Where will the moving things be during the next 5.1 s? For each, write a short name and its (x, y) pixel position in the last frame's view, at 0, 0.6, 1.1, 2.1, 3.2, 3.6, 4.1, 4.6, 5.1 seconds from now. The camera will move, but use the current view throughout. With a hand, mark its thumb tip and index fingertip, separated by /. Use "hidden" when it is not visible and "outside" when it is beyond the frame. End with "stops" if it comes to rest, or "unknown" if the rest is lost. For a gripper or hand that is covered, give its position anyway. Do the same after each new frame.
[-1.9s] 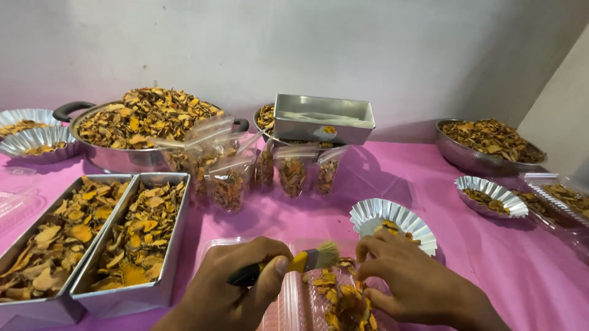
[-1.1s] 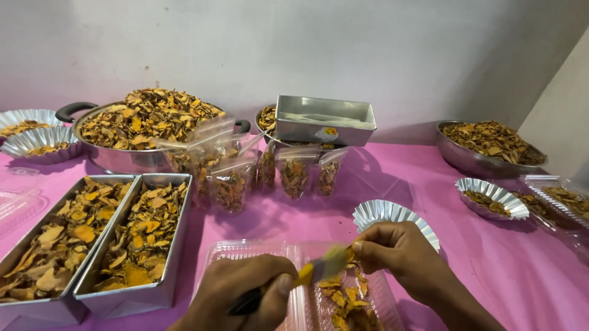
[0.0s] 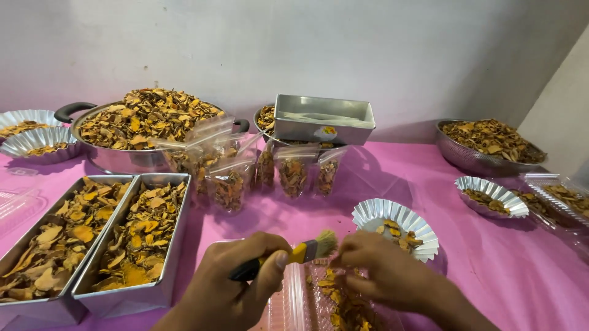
yellow and black paintbrush: (291, 257) (286, 259) (287, 247) (288, 261) (293, 254) (294, 259) (301, 265) (302, 266) (293, 262)
dried turmeric slice: hidden (344, 240) (356, 233) hidden hidden hidden hidden hidden hidden
dried turmeric slice: hidden hidden hidden (342, 259) (406, 245) (406, 242) hidden hidden hidden
left hand: (281, 257)/(291, 259) (275, 264)/(284, 264) (266, 249)/(286, 250) (278, 266)/(285, 267) (282, 254)/(297, 256) (289, 262)/(295, 259) (288, 272)/(301, 268) (286, 257)/(303, 269) (285, 261)/(294, 263)
right hand: (336, 280)/(333, 275) (347, 249)/(345, 254) (359, 241)/(355, 251) (345, 259)/(342, 262) (412, 232)/(403, 216) (325, 288)/(335, 286) (343, 252)/(337, 253) (362, 243)/(356, 246) (375, 309)/(356, 318)

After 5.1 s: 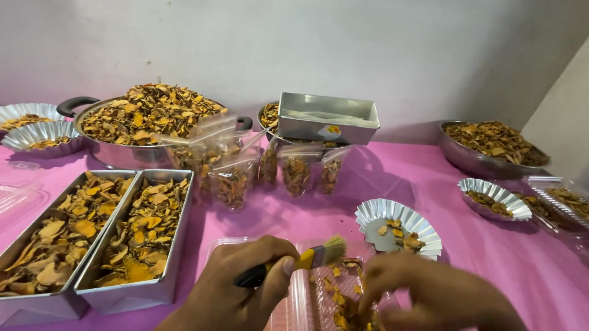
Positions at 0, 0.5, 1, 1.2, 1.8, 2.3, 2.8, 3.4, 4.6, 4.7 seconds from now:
yellow and black paintbrush: (297, 263) (300, 265) (284, 264) (284, 268) (306, 281) (292, 268) (291, 272) (292, 275) (291, 257) (291, 258)
dried turmeric slice: hidden hidden (354, 277) (353, 269) (364, 241) hidden hidden hidden hidden hidden
dried turmeric slice: hidden hidden hidden hidden hidden hidden hidden (349, 272) (381, 249) (400, 230)
left hand: (290, 263)/(298, 264) (291, 265)/(298, 267) (268, 248)/(286, 265) (266, 250)/(278, 274) (305, 285)/(309, 289) (287, 269)/(291, 270) (284, 272)/(288, 274) (282, 274)/(294, 274) (279, 259)/(292, 257) (279, 261)/(292, 256)
right hand: (378, 312)/(359, 320) outside (362, 280)/(362, 279) (359, 280)/(362, 278) (370, 248)/(369, 245) (350, 313)/(336, 305) (353, 289)/(353, 293) (344, 268)/(347, 274) (379, 240)/(374, 236) (401, 232)/(398, 235)

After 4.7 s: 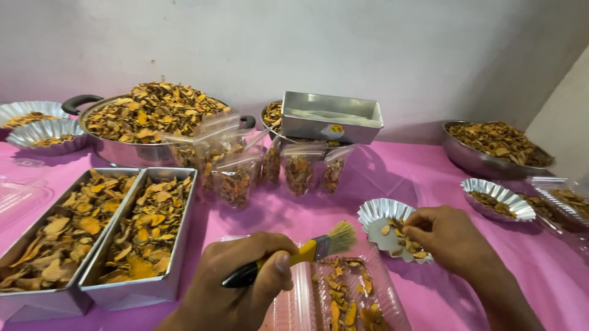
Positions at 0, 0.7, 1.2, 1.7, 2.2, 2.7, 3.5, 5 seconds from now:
yellow and black paintbrush: (296, 257) (315, 278) (309, 280) (294, 261) (296, 261) (309, 285) (289, 260) (299, 258)
dried turmeric slice: hidden (361, 247) (374, 245) hidden hidden hidden hidden hidden
dried turmeric slice: hidden hidden hidden hidden hidden (353, 253) (399, 226) hidden
left hand: (285, 259)/(298, 255) (308, 275)/(311, 286) (300, 255)/(310, 277) (284, 245)/(289, 263) (288, 250)/(291, 265) (293, 295)/(293, 303) (278, 242)/(288, 258) (282, 252)/(301, 262)
right hand: (404, 232)/(401, 234) (368, 253)/(367, 246) (386, 247)/(385, 242) (365, 313)/(359, 310) (373, 321)/(364, 318) (361, 252)/(362, 255) (412, 230)/(407, 225) (366, 253)/(356, 246)

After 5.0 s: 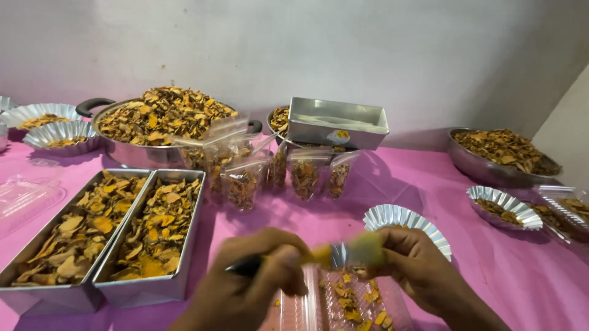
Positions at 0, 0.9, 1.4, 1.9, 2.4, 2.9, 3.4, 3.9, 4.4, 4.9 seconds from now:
yellow and black paintbrush: (308, 258) (304, 264) (305, 271) (322, 275) (304, 258) (305, 261) (312, 278) (297, 255) (301, 251) (302, 257)
dried turmeric slice: hidden hidden hidden (374, 254) (413, 242) hidden hidden hidden hidden hidden
dried turmeric slice: hidden hidden hidden hidden hidden hidden (364, 260) (371, 272) hidden hidden
left hand: (291, 252)/(309, 263) (297, 258)/(300, 268) (296, 266)/(303, 272) (309, 276)/(319, 281) (295, 251)/(303, 260) (299, 257)/(303, 263) (298, 275)/(303, 290) (281, 232)/(293, 261) (288, 241)/(298, 257) (292, 250)/(300, 261)
right hand: (372, 256)/(362, 249) outside (371, 294)/(367, 299) (369, 254)/(370, 253) (412, 236)/(410, 216) outside (369, 256)/(369, 261) (381, 273)/(382, 278) (383, 290)/(373, 295) (368, 289)/(363, 294)

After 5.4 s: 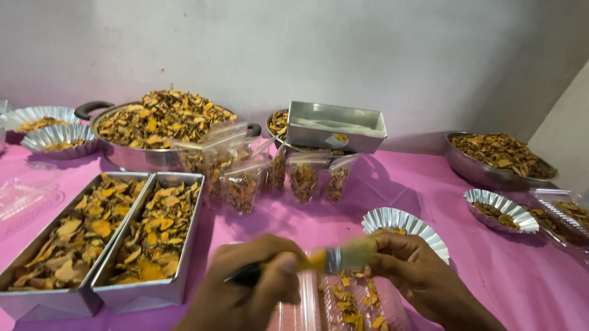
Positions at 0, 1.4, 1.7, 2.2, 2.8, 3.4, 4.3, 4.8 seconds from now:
yellow and black paintbrush: (306, 263) (323, 272) (319, 280) (314, 283) (312, 269) (309, 267) (298, 270) (309, 260)
dried turmeric slice: hidden hidden (364, 253) (390, 239) hidden hidden hidden hidden
dried turmeric slice: hidden hidden hidden hidden hidden hidden (364, 264) (420, 246)
left hand: (290, 259)/(306, 272) (314, 283)/(322, 280) (311, 277)/(317, 283) (308, 271)/(319, 288) (303, 266)/(311, 271) (299, 268)/(307, 271) (282, 263)/(293, 277) (297, 254)/(309, 268)
right hand: (368, 259)/(356, 258) (366, 260)/(363, 261) (366, 260)/(369, 259) (396, 243)/(392, 245) outside (382, 326)/outside (372, 261)/(368, 267) (421, 247)/(415, 241)

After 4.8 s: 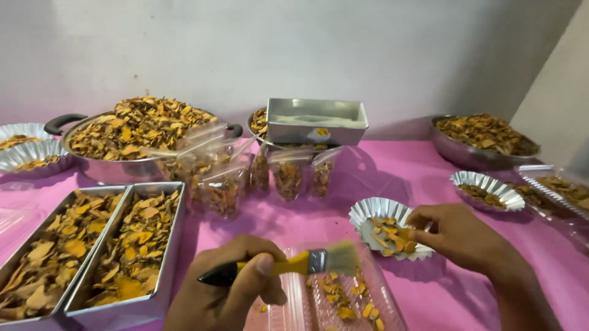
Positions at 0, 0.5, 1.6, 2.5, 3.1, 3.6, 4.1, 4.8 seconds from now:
yellow and black paintbrush: (285, 265) (287, 271) (280, 284) (293, 276) (287, 267) (290, 272) (289, 273) (293, 298)
dried turmeric slice: hidden hidden hidden (370, 245) (411, 231) hidden hidden hidden
left hand: (271, 260)/(287, 272) (277, 273)/(287, 275) (273, 283)/(278, 284) (270, 267)/(291, 274) (272, 263)/(287, 272) (284, 280)/(289, 274) (284, 282)/(290, 273) (271, 296)/(290, 301)
right hand: (407, 235)/(400, 230) (342, 322)/(333, 322) (351, 284)/(347, 283) (375, 257)/(372, 251) (406, 232)/(401, 224) (365, 324)/(363, 315) outside (360, 266)/(356, 263)

